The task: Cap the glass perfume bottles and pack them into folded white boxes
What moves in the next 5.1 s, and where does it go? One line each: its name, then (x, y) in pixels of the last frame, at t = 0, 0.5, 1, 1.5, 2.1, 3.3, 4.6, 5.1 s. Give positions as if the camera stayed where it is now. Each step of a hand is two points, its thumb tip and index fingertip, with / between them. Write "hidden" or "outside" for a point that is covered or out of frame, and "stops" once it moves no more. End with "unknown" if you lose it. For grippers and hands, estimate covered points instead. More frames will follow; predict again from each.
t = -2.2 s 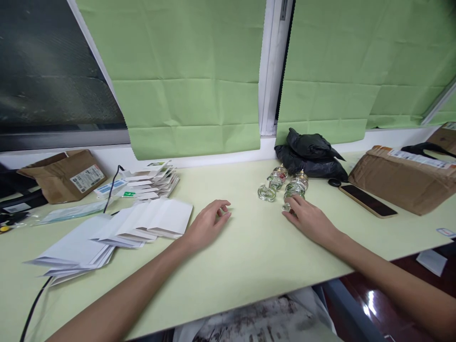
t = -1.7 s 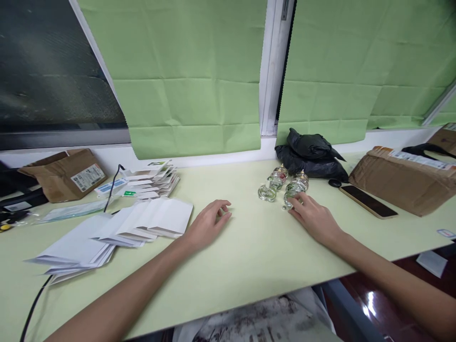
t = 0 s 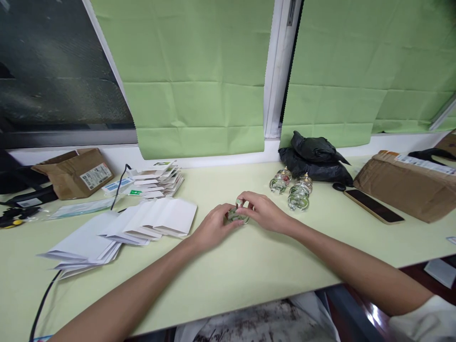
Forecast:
round glass perfume bottle: (237, 215) (238, 216) (236, 211) (235, 212) (237, 212) (229, 206) (271, 194) (273, 192)
clear perfume cap: (239, 202) (244, 196) (254, 209) stops
small metal spray nozzle: hidden (239, 205) (236, 201) hidden hidden (244, 215) (245, 219) (245, 219)
left hand: (243, 220)/(239, 214) (242, 220)/(237, 218) (239, 216)/(235, 215) (239, 216)/(234, 216) (240, 217)/(235, 217) (235, 211)/(231, 206) (229, 203)/(226, 193) (228, 204)/(227, 194)
right hand: (239, 210)/(241, 209) (246, 194)/(243, 195) (259, 214)/(252, 212) (237, 204)/(236, 207) (240, 203)/(239, 209) (247, 221)/(247, 220) (274, 190)/(277, 190) (277, 189)/(280, 188)

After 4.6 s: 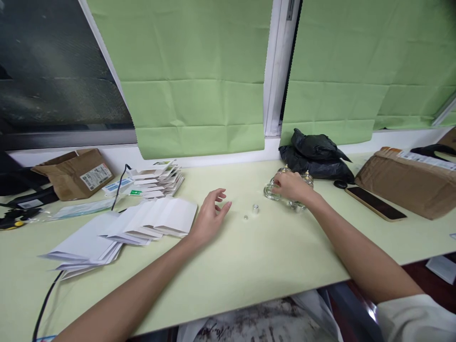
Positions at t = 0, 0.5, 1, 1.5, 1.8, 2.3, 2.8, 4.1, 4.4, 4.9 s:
left hand: (229, 202)/(226, 192) (228, 203)/(227, 193) (226, 202)/(225, 192) (226, 203)/(225, 193) (227, 204)/(226, 193) (227, 204)/(226, 194) (228, 205)/(228, 194) (230, 218)/(235, 211) stops
right hand: (274, 188)/(277, 189) (278, 187)/(280, 186) (251, 222)/(246, 207) (255, 208)/(255, 209) (274, 197)/(268, 198) (281, 204)/(280, 200) (275, 199)/(271, 199) (247, 212)/(254, 217) stops

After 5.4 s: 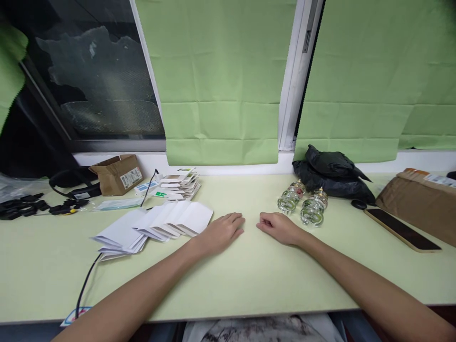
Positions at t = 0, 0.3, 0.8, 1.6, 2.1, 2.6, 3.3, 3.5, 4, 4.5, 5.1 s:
white box with green picture: (185, 170) (185, 170) (199, 166) (221, 159) (249, 211) (252, 215) (250, 214) (249, 213) (248, 215) (249, 214) (245, 211)
left hand: (243, 230)/(248, 223) (236, 213)/(238, 207) unknown
right hand: (259, 225)/(266, 229) (259, 225)/(267, 229) (259, 225)/(267, 228) (259, 221)/(262, 225) (257, 212)/(257, 207) (261, 211)/(259, 206) (265, 225)/(252, 211) (261, 224)/(253, 213) (262, 225)/(255, 217) (265, 225)/(258, 213) (258, 226)/(253, 224)

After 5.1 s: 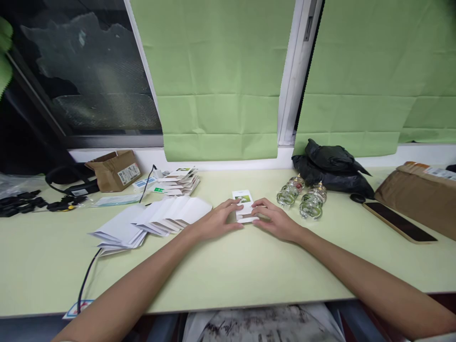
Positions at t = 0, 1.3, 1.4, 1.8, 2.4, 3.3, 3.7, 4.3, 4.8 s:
white box with green picture: (244, 205) (243, 204) (245, 204) (246, 205) (247, 200) (252, 181) stops
white box with green picture: (185, 171) (185, 171) (185, 171) (185, 171) (185, 171) (185, 171) (185, 171) (185, 170) (187, 150)
left hand: (243, 225)/(245, 208) (241, 215)/(246, 209) (241, 214)/(245, 207) (242, 209)/(238, 204) (242, 214)/(241, 203) (242, 218)/(240, 200) (241, 215)/(241, 197) (194, 168)/(172, 162) (198, 155)/(181, 157)
right hand: (257, 221)/(253, 218) (255, 214)/(249, 209) (255, 214)/(251, 202) (256, 208)/(253, 209) (257, 212)/(254, 203) (259, 193)/(258, 188) (259, 194)/(261, 185) (256, 203)/(261, 193) (256, 202)/(260, 193)

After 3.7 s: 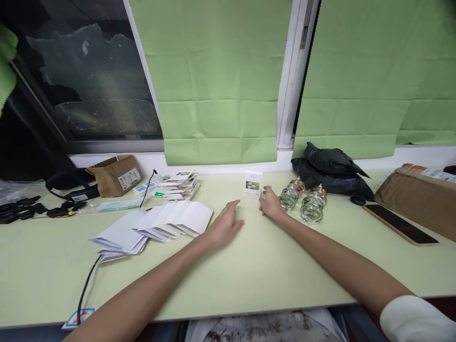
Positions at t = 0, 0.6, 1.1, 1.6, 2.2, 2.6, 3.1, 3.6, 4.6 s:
white box with green picture: (185, 175) (185, 174) (187, 154) (241, 213) (246, 216) (247, 217) (247, 215) (245, 214) (244, 210)
left hand: (242, 219)/(242, 201) (195, 172)/(173, 166) (199, 159)/(181, 161) (252, 216)/(239, 205) (233, 212)/(238, 206) (230, 228)/(248, 216) (238, 235)/(247, 211) (238, 225)/(248, 214) (242, 223)/(247, 214)
right hand: (259, 198)/(262, 189) (257, 206)/(262, 196) (257, 206)/(261, 197) (253, 207)/(252, 203) (254, 207)/(253, 203) (262, 213)/(256, 210) (258, 224)/(251, 212) (257, 223)/(249, 213) (255, 228)/(253, 228)

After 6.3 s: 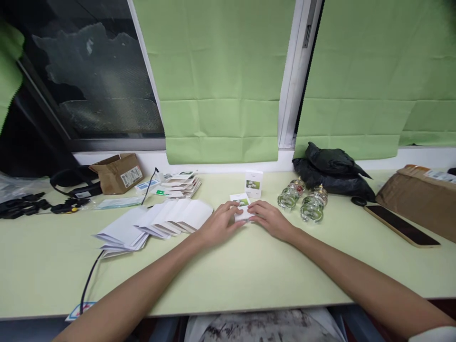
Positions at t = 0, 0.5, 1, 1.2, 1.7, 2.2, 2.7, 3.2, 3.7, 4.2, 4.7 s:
white box with green picture: (242, 207) (241, 202) (229, 185) stops
plain white folded cardboard insert: (197, 215) (197, 215) (197, 215) (197, 215) (197, 215) (211, 214) (240, 220) (247, 214) (246, 215) (245, 213) (244, 208)
left hand: (242, 218)/(243, 213) (240, 213)/(224, 190) (225, 197)/(224, 185) (225, 192)/(223, 181) (225, 194)/(218, 179) (221, 213)/(205, 202) (243, 219)/(236, 208) (232, 221)/(240, 208) (230, 229)/(241, 207) (241, 221)/(234, 199) (242, 215)/(234, 200)
right hand: (252, 218)/(247, 213) (252, 215)/(250, 197) (258, 202)/(260, 186) (256, 191)/(266, 175) (253, 196)/(258, 186) (252, 214)/(258, 204) (252, 215)/(252, 217) (256, 211)/(256, 211) (256, 214)/(255, 210) (256, 214)/(256, 203) (254, 211)/(253, 203)

